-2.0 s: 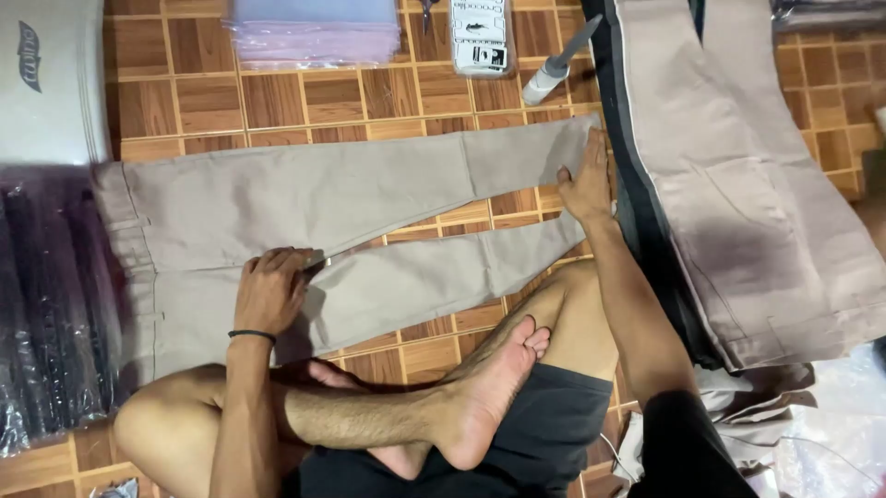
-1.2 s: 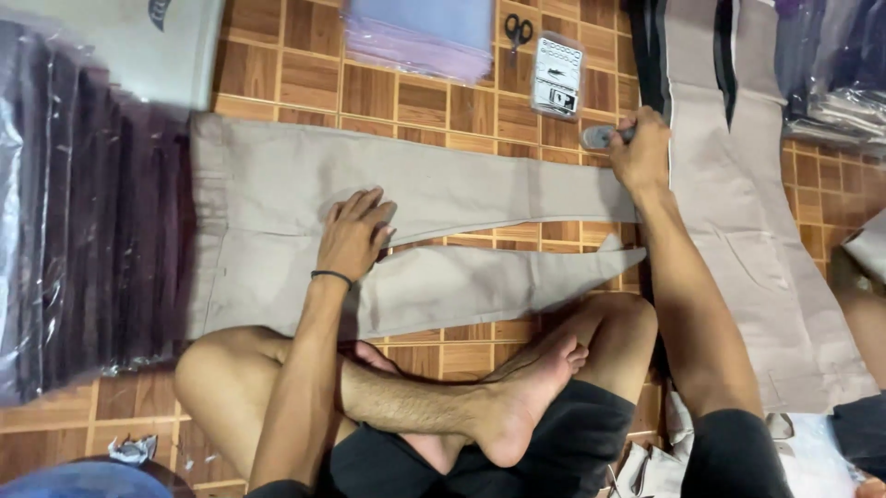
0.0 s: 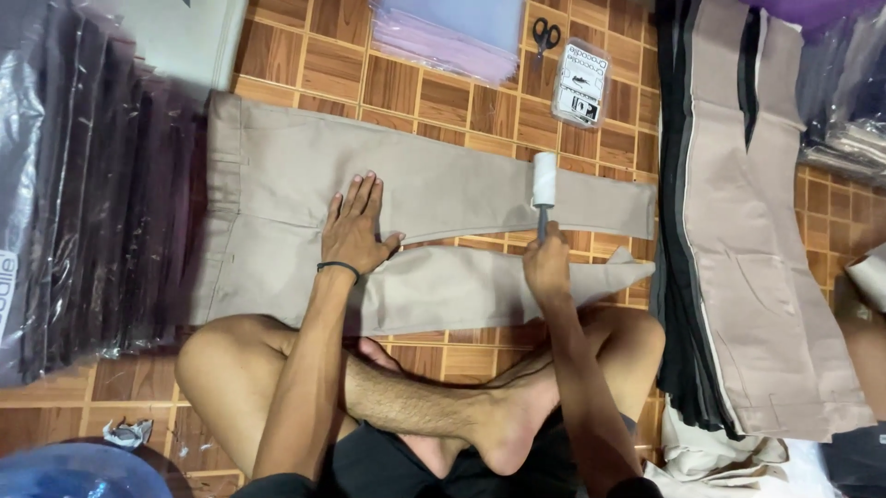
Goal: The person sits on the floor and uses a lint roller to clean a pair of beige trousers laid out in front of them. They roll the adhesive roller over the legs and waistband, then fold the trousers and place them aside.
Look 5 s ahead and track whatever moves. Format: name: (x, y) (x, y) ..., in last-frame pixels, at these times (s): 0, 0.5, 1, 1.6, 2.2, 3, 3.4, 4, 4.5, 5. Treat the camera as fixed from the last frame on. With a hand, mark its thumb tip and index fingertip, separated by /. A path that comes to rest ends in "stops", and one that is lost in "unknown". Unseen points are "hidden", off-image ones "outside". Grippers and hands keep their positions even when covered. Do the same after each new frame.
white lint roller with grey handle: (544, 198) (633, 224) (470, 252) (546, 241) (463, 182) (591, 187) (660, 193) (647, 196) (575, 197) (520, 237)
beige trousers: (397, 224) (397, 224) (397, 224) (397, 224) (397, 224) (397, 224) (397, 224) (440, 219) (391, 229) (387, 234)
left hand: (402, 239)/(377, 183) (405, 235)/(385, 182) (410, 234)/(402, 188) (406, 237)/(398, 191) (406, 236)/(397, 190) (416, 234)/(407, 188) (425, 225)/(412, 191) (577, 218)/(575, 182) (488, 227)/(484, 176) (492, 244)/(479, 173)
right hand: (539, 245)/(542, 233) (620, 260)/(623, 255) (492, 293)/(490, 276) (532, 282)/(535, 281) (468, 225)/(469, 212) (601, 222)/(601, 213) (664, 229)/(657, 225) (644, 234)/(653, 232) (593, 232)/(586, 227) (532, 272)/(528, 274)

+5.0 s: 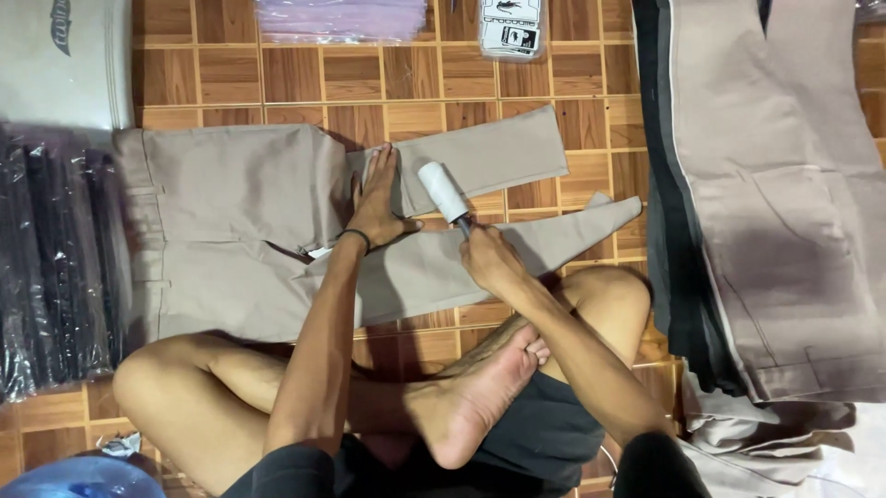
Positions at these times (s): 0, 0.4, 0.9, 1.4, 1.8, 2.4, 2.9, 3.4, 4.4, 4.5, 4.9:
white lint roller with grey handle: (455, 210) (544, 169) (507, 161) (482, 171) (589, 139) (526, 197) (552, 187) (613, 165) (770, 139) (770, 135) (604, 136)
beige trousers: (325, 232) (327, 235) (328, 233) (327, 233) (326, 233) (322, 232) (321, 234) (319, 233) (413, 205) (412, 205) (422, 204)
left hand: (424, 225)/(395, 150) (421, 211)/(394, 151) (423, 209)/(395, 151) (424, 209)/(396, 150) (424, 208)/(396, 150) (425, 209)/(399, 149) (426, 207)/(398, 149) (425, 209)/(399, 148) (564, 179)/(568, 131) (553, 179)/(572, 129) (425, 245)/(416, 213)
right hand: (460, 250)/(465, 251) (536, 208)/(550, 213) (513, 198)/(513, 194) (485, 208)/(489, 211) (577, 172)/(572, 186) (548, 228)/(548, 234) (569, 218)/(570, 207) (602, 198)/(612, 200) (720, 181)/(737, 166) (720, 171)/(749, 151) (613, 145)/(616, 177)

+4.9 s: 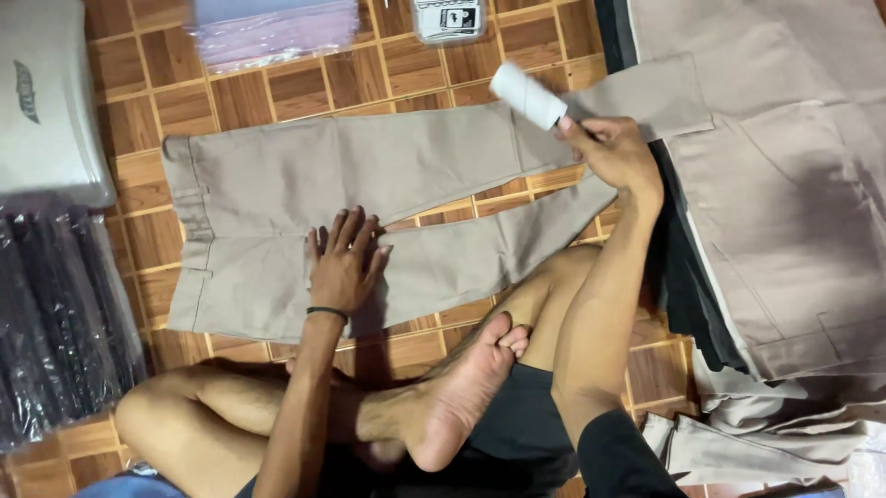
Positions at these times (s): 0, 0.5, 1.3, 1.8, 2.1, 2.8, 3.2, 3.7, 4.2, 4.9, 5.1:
white lint roller with grey handle: (548, 111) (539, 125) (501, 107) (444, 157) (418, 189) (383, 231) (397, 159) (336, 238) (302, 178) (240, 224) (242, 199)
beige trousers: (388, 208) (378, 224) (364, 231) (364, 231) (364, 231) (364, 231) (364, 231) (367, 228) (357, 227) (346, 236) (343, 237)
left hand: (387, 251)/(375, 220) (342, 267)/(334, 250) (279, 241)/(257, 215) (283, 241)/(258, 216) (281, 242)/(257, 216) (281, 241)/(247, 217) (282, 242)/(250, 219) (171, 232)/(176, 237) (169, 228)/(157, 218) (155, 227)/(153, 227) (149, 229)/(141, 227)
right hand: (558, 119)/(569, 153) (558, 143)/(558, 141) (516, 124)/(520, 132) (466, 164)/(471, 174) (444, 190)/(447, 194) (401, 224)/(406, 223) (423, 174)/(422, 167) (354, 240)/(352, 233) (319, 187)/(318, 186) (257, 216)/(258, 219) (259, 203)/(271, 211)

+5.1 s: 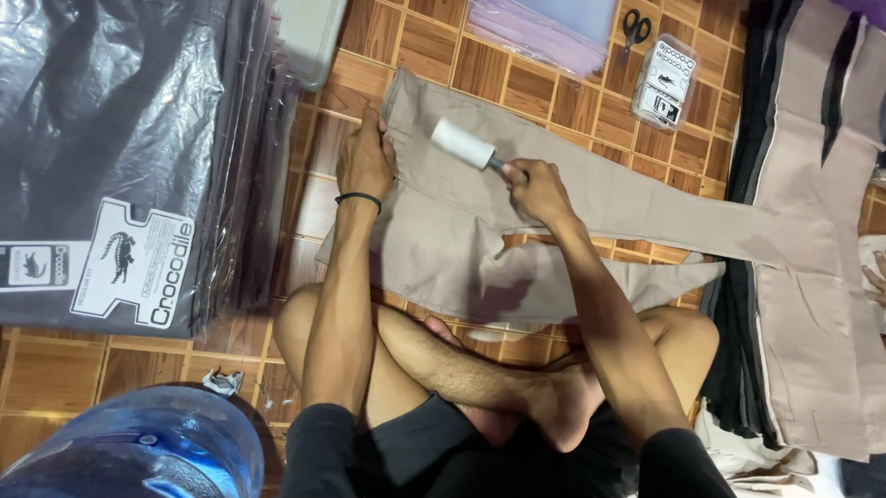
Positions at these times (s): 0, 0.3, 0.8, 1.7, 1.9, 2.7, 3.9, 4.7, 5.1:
white lint roller with grey handle: (482, 155) (477, 129) (458, 88) (452, 157) (457, 141) (449, 82) (471, 195) (472, 158) (438, 146)
left hand: (385, 138)/(381, 133) (384, 150)/(376, 133) (385, 173)/(378, 144) (371, 180)/(346, 144) (372, 180)/(345, 143) (373, 180)/(344, 138) (383, 136)/(371, 141) (373, 139)/(365, 142) (369, 141)/(362, 142)
right hand: (504, 168)/(499, 178) (504, 143)/(496, 150) (476, 108)/(472, 120) (480, 153)/(484, 172) (484, 152)/(481, 162) (475, 101)/(471, 113) (492, 230)/(485, 207) (463, 197)/(467, 179) (444, 182)/(441, 166)

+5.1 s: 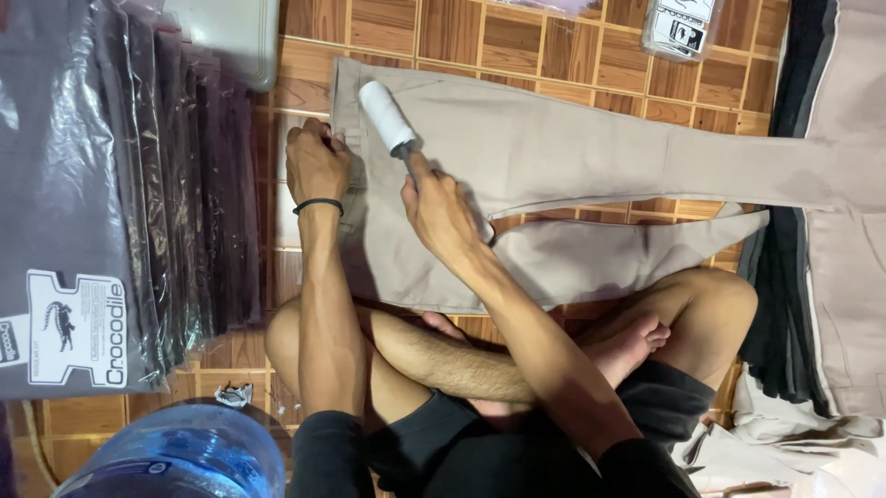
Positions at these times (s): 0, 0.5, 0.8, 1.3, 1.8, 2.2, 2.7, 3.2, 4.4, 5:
white lint roller with grey handle: (399, 140) (385, 131) (438, 117) (509, 89) (606, 140) (601, 145) (604, 142) (610, 135) stops
beige trousers: (512, 202) (509, 200) (511, 200) (503, 201) (510, 200) (513, 202) (528, 191) (526, 193) (498, 203) (503, 198)
left hand: (335, 138)/(328, 140) (333, 137)/(325, 139) (333, 138)/(326, 140) (333, 136)/(324, 138) (370, 124)/(341, 84) (365, 82)/(357, 61) (330, 79)/(353, 71) (383, 108)/(383, 101) (327, 55)/(324, 43) (324, 59)/(321, 52)
right hand: (410, 181)/(407, 161) (393, 173)/(391, 150) (431, 155)/(433, 140) (512, 136)/(520, 118) (599, 171)/(607, 169) (596, 174)/(607, 172) (601, 172)/(608, 171) (606, 164)/(613, 165) stops

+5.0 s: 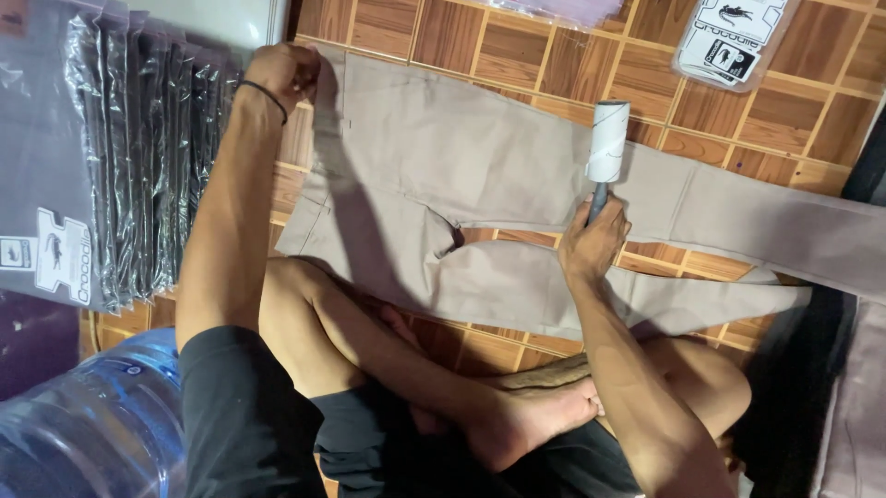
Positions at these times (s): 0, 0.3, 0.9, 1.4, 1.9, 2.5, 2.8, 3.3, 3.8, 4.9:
white lint roller with grey handle: (604, 169) (603, 169) (601, 170) (602, 167) (600, 170) (772, 260) (752, 275) (794, 269) (864, 216) (768, 224)
beige trousers: (485, 214) (484, 213) (483, 214) (485, 213) (485, 213) (485, 213) (492, 201) (473, 167) (477, 184) (469, 179)
left hand: (318, 62)/(314, 56) (336, 51)/(329, 37) (319, 53)/(307, 54) (425, 169)/(416, 117) (425, 173)/(415, 120) (409, 235)/(438, 229) (425, 218)/(446, 212) (405, 218)/(407, 149) (444, 253)/(459, 218) (445, 251)/(466, 205)
right hand: (593, 201)/(599, 206) (591, 199)/(600, 204) (589, 199)/(599, 199) (589, 196)/(598, 197) (588, 204)/(599, 204) (764, 293)/(774, 297) (751, 311)/(763, 303) (794, 319)/(810, 309) (846, 273)/(851, 267) (747, 266)/(750, 258)

